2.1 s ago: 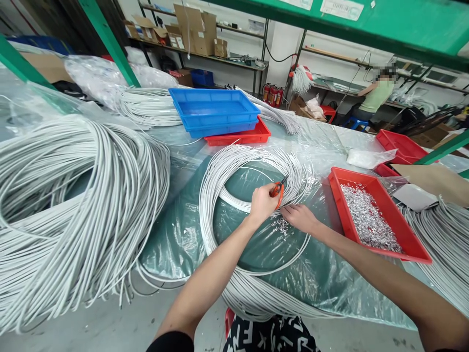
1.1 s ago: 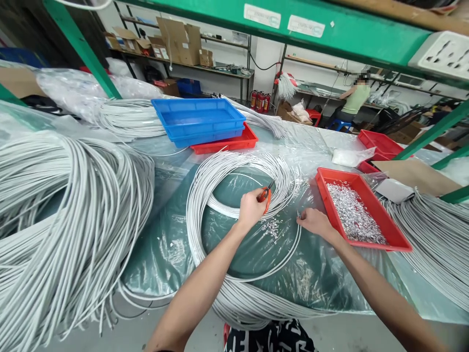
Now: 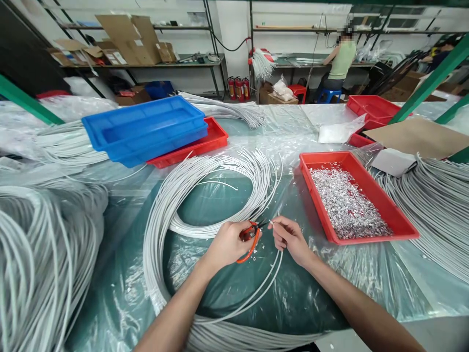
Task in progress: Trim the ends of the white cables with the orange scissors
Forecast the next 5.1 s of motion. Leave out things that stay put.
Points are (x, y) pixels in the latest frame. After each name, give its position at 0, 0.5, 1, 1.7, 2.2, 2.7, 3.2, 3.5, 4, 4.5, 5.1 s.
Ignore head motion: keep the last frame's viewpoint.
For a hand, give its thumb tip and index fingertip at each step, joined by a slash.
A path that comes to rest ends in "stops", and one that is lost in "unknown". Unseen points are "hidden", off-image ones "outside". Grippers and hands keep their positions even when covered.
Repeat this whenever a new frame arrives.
orange scissors: (252, 236) (256, 239) (256, 240) (257, 241) (256, 244) (257, 244) (257, 245) (257, 243) (250, 243) stops
white cable: (267, 277) (267, 277) (266, 278) (266, 278) (267, 277) (278, 281) (279, 283) (267, 279) (275, 290) (275, 289) (273, 283)
left hand: (259, 233)/(248, 241) (263, 239)/(250, 248) (264, 241)/(248, 248) (266, 242)/(251, 250) (265, 248)/(249, 252) (268, 250)/(249, 254) (268, 249)/(248, 254) (265, 246)/(250, 253) (264, 244)/(263, 240) (266, 247)/(265, 244) (271, 245)/(263, 248)
right hand: (274, 223)/(270, 229) (275, 225)/(269, 232) (274, 227)/(268, 235) (275, 228)/(269, 236) (276, 230)/(271, 239) (276, 233)/(281, 242) (281, 231)/(276, 242) (278, 227)/(283, 245) (270, 236)/(265, 248) (270, 238)/(267, 249) (271, 240)/(270, 250)

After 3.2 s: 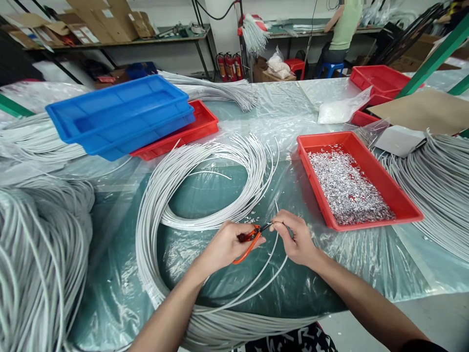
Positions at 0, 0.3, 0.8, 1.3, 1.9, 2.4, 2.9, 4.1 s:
orange scissors: (252, 237) (251, 234) (244, 235) (243, 237) (243, 235) (246, 232) (247, 231) (242, 217)
white cable: (275, 275) (263, 271) (272, 281) (273, 280) (269, 275) (267, 276) (267, 277) (283, 266)
left hand: (264, 239)/(243, 245) (261, 237)/(245, 245) (259, 235)/(258, 231) (261, 238)/(260, 235) (265, 237)/(257, 240) (264, 230)/(258, 235) (263, 230)/(258, 232) (245, 218)/(234, 227)
right hand: (276, 222)/(272, 233) (272, 218)/(278, 236) (264, 227)/(260, 239) (265, 229)/(262, 241) (265, 232)/(265, 242) (265, 231)/(265, 238) (265, 231)/(265, 238) (292, 218)/(294, 214)

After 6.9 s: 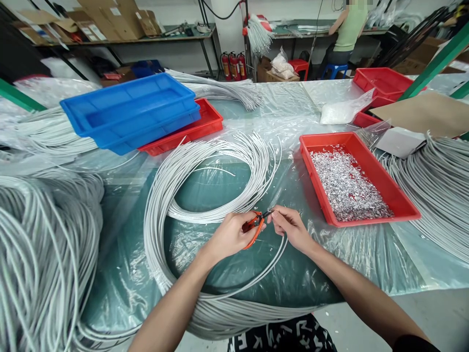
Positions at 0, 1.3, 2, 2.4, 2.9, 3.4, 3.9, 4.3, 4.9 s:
orange scissors: (256, 225) (256, 232) (249, 226) (247, 227) (249, 222) (249, 223) (247, 222) (245, 220) (245, 212)
white cable: (272, 260) (277, 263) (274, 273) (273, 271) (271, 268) (270, 270) (264, 269) (268, 271) (271, 260)
left hand: (264, 225)/(258, 231) (269, 234)/(255, 242) (262, 223)/(261, 221) (264, 225)/(260, 231) (264, 220)/(260, 225) (264, 221)/(258, 226) (265, 224)/(255, 237) (260, 214)/(255, 225) (246, 214)/(239, 221)
right hand: (273, 211)/(270, 224) (276, 217)/(278, 224) (267, 225)/(266, 232) (267, 225)/(266, 235) (265, 223)/(265, 230) (267, 223)/(264, 231) (268, 226)/(264, 231) (268, 221)/(267, 226) (284, 212)/(279, 199)

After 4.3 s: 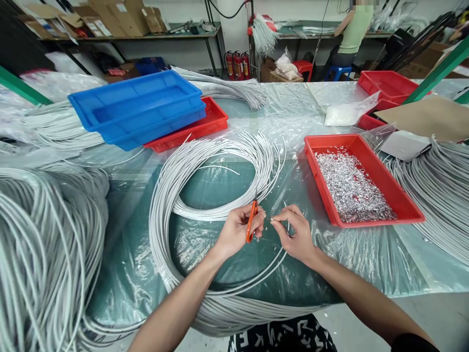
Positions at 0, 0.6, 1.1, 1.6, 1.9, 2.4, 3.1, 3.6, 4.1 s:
orange scissors: (252, 218) (251, 210) (250, 209) (248, 208) (248, 207) (247, 206) (248, 208) (247, 206) (246, 202)
white cable: (273, 262) (279, 259) (299, 290) (307, 306) (319, 302) (310, 304) hidden hidden hidden
white cable: (276, 268) (276, 257) (297, 287) (305, 305) (319, 301) (311, 306) hidden hidden hidden
left hand: (267, 212)/(262, 223) (252, 212)/(245, 219) (248, 210)/(246, 217) (247, 209)/(245, 215) (249, 210)/(245, 214) (250, 209)/(247, 210) (250, 210)/(245, 215) (247, 206)/(246, 214) (242, 204)/(245, 209)
right hand: (274, 220)/(273, 224) (288, 211)/(284, 199) (332, 261)/(314, 256) (341, 298)/(338, 304) (365, 300)/(345, 291) (348, 325)/(338, 318) (337, 316)/(337, 329) (275, 255)/(279, 228) (260, 213)/(260, 197)

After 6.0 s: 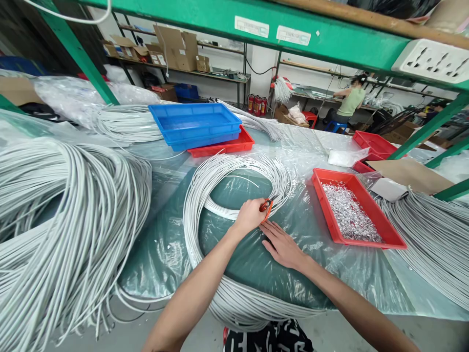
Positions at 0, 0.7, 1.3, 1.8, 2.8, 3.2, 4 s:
small pile of cable trimmings: (267, 229) (265, 228) (264, 227) (266, 228) (266, 228) (265, 227) (337, 205)
right hand: (264, 242)/(257, 225) (265, 240)/(255, 229) (259, 245)/(251, 231) (261, 250)/(253, 234) (258, 230)/(260, 225) (260, 228)/(260, 226) (330, 193)/(333, 204)

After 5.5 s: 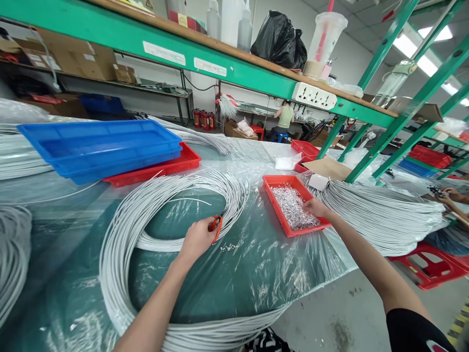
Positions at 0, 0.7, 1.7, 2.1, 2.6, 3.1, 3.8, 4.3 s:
right hand: (303, 209)/(303, 213) (250, 236)/(245, 229) (233, 247)/(224, 248) (226, 248)/(215, 242) (223, 244)/(216, 243) (218, 245)/(215, 242) (216, 237)/(218, 237) (220, 237)/(213, 243)

